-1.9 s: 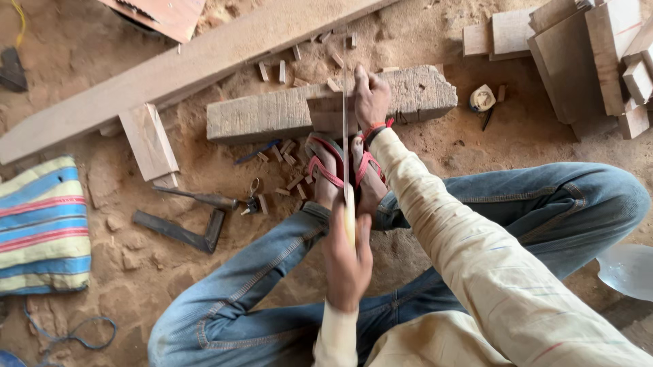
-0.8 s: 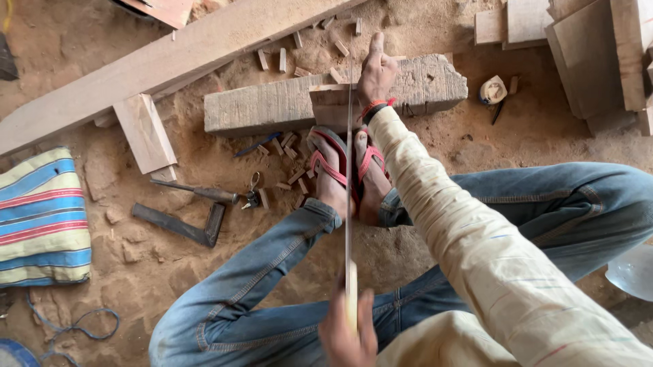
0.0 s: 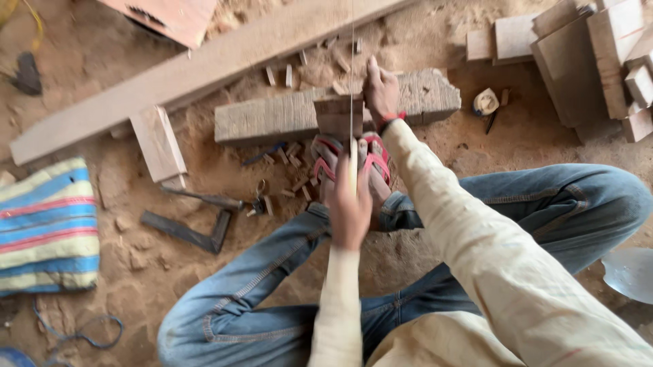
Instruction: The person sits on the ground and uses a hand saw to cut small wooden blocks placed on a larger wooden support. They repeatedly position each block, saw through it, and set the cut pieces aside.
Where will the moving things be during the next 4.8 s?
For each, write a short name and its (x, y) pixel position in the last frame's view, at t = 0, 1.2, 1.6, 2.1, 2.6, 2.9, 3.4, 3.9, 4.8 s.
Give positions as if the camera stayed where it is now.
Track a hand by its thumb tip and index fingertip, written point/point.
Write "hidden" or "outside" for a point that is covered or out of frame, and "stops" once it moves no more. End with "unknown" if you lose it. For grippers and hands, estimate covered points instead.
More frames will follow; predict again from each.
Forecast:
hand saw with pale yellow handle: (352, 97) (347, 176) (347, 204) (352, 89) (350, 104) (348, 196) (351, 102) (352, 80) (353, 199)
left hand: (366, 166)/(358, 148) (361, 245)/(352, 223) (364, 281)/(342, 261) (364, 148)/(353, 130) (362, 169)/(352, 145) (366, 271)/(352, 255) (365, 154)/(353, 134) (366, 145)/(351, 129) (368, 276)/(354, 257)
right hand: (369, 46)/(367, 75) (357, 93)/(357, 88) (356, 95)/(357, 89) (356, 92)/(358, 87) (356, 89)/(355, 86) (356, 93)/(358, 89) (355, 93)/(356, 90) (354, 90)/(357, 88) (360, 93)/(363, 88)

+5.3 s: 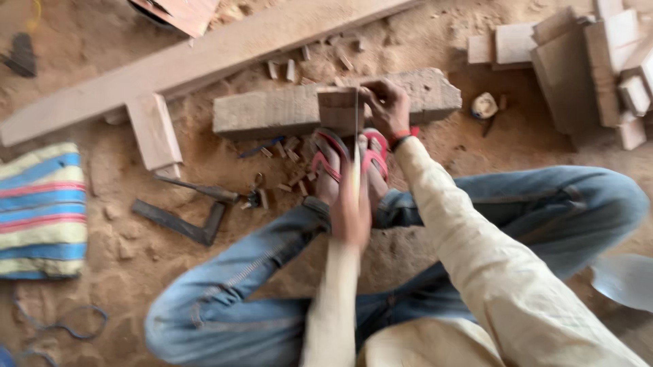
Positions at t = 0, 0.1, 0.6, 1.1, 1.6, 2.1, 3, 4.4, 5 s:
hand saw with pale yellow handle: (357, 122) (353, 188) (355, 123) (356, 113) (351, 175) (320, 127) (311, 144) (335, 68) (335, 78)
small wooden block with tenon ends: (340, 108) (340, 109) (340, 109) (341, 109) (341, 109) (345, 107) (374, 93) (386, 90) (387, 90)
left hand: (366, 176)/(360, 155) (364, 265)/(348, 247) (367, 190)/(357, 166) (369, 179)/(353, 157) (361, 244)/(347, 231) (333, 229)/(311, 216) (334, 258)/(311, 247) (349, 136)/(335, 127) (351, 145)/(337, 131)
right hand: (359, 88)/(361, 83) (361, 92)/(364, 86) (359, 88)/(362, 85) (361, 87)/(365, 83) (363, 90)/(363, 84) (347, 120)/(361, 102) (353, 99)/(351, 72) (360, 99)/(346, 82) (359, 99)/(350, 83)

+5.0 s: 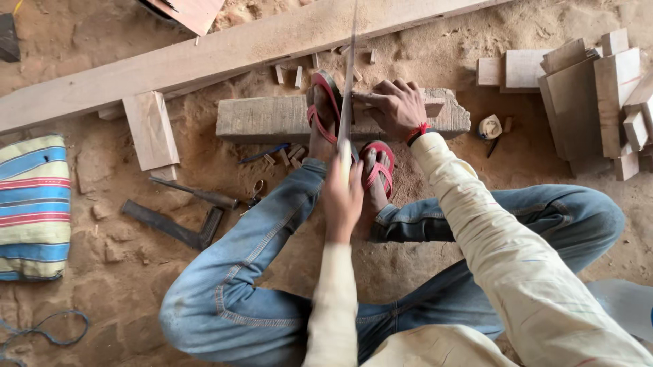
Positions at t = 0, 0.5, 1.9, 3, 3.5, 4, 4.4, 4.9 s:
hand saw with pale yellow handle: (348, 92) (347, 213) (341, 224) (344, 171) (351, 86) (336, 227) (214, 208) (281, 190)
small wooden block with tenon ends: (396, 105) (393, 106) (393, 108) (394, 107) (391, 106) (391, 104) (388, 106) (384, 95)
left hand: (359, 160)/(345, 145) (333, 103)/(340, 88) (349, 128)/(339, 108) (356, 244)/(345, 226) (359, 153)/(345, 134) (343, 110)/(347, 97) (291, 338)/(266, 326) (316, 305)/(301, 302)
right hand: (367, 112)/(359, 95) (360, 117)/(371, 88) (362, 112)/(370, 95) (365, 96)/(368, 85) (374, 92)/(369, 84) (368, 94)/(372, 92) (357, 119)/(375, 94) (393, 93)/(402, 66)

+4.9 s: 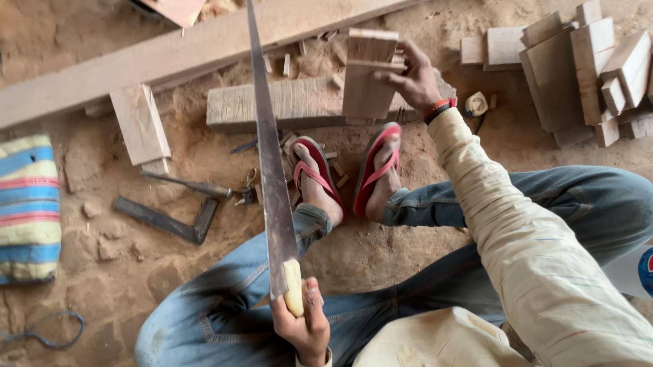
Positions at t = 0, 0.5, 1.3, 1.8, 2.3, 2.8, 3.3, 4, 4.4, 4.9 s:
hand saw with pale yellow handle: (272, 173) (300, 175) (352, 140) (354, 110) (357, 107) (358, 88) (356, 142) (358, 89) (346, 221) (350, 182)
small wooden block with tenon ends: (369, 76) (366, 110) stops
left hand: (314, 284)/(298, 282) (330, 276)/(314, 269) (360, 218)/(342, 186) (365, 180)/(349, 158) (364, 171)/(350, 149) (368, 145)/(354, 119) (359, 207)/(353, 189) (364, 134)/(351, 112) (340, 143)/(359, 146) (357, 186)/(360, 177)
right hand: (378, 73)/(386, 48) (374, 105)/(375, 90) (366, 80)/(364, 77) (365, 84)/(365, 82) (365, 84)/(364, 82) (366, 83)/(365, 81) stops

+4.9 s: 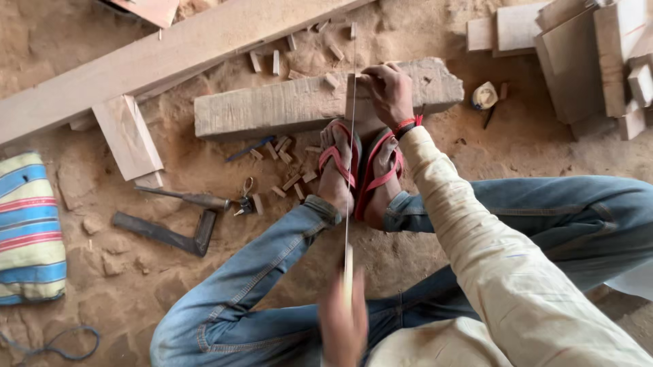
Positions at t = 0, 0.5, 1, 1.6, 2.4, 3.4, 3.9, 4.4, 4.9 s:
hand saw with pale yellow handle: (350, 189) (353, 106) (353, 83) (354, 99) (351, 152) (352, 103) (348, 154) (345, 213) (345, 230)
left hand: (358, 192)/(361, 182) (361, 170)/(347, 149) (363, 140)/(350, 121) (355, 152)/(338, 129) (361, 169)/(354, 147) (362, 167)/(351, 154) (357, 224)/(347, 202) (352, 301)/(332, 278) (356, 325)/(330, 292)

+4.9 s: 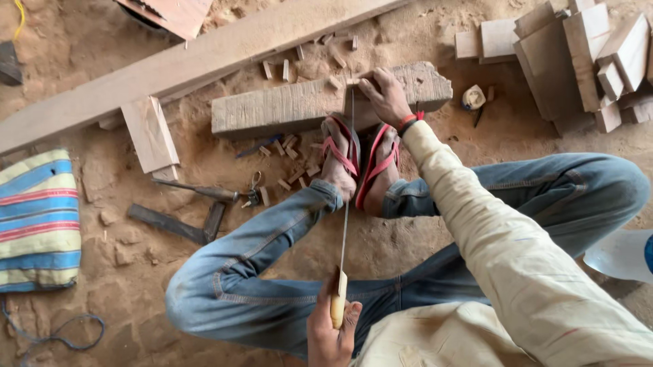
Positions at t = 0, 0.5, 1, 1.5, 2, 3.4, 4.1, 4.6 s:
hand saw with pale yellow handle: (346, 214) (350, 139) (349, 200) (346, 180) (319, 124) (298, 158) (325, 140) (332, 129)
small wooden block with tenon ends: (365, 105) (360, 104) (359, 109) (358, 107) (361, 100) (375, 83) (377, 86) (379, 89)
left hand: (355, 303)/(332, 271) (364, 211)/(351, 189) (364, 280)/(349, 265) (359, 250)/(350, 242) (339, 225)/(322, 217) (335, 243)/(316, 236) (348, 238)/(327, 221) (349, 206)/(332, 190)
right hand: (360, 80)/(361, 77) (353, 77)/(354, 75) (354, 81)/(357, 78) (351, 80)/(353, 79) (339, 116)/(396, 87) (361, 90)/(369, 71) (342, 107)/(345, 73) (349, 100)/(341, 79)

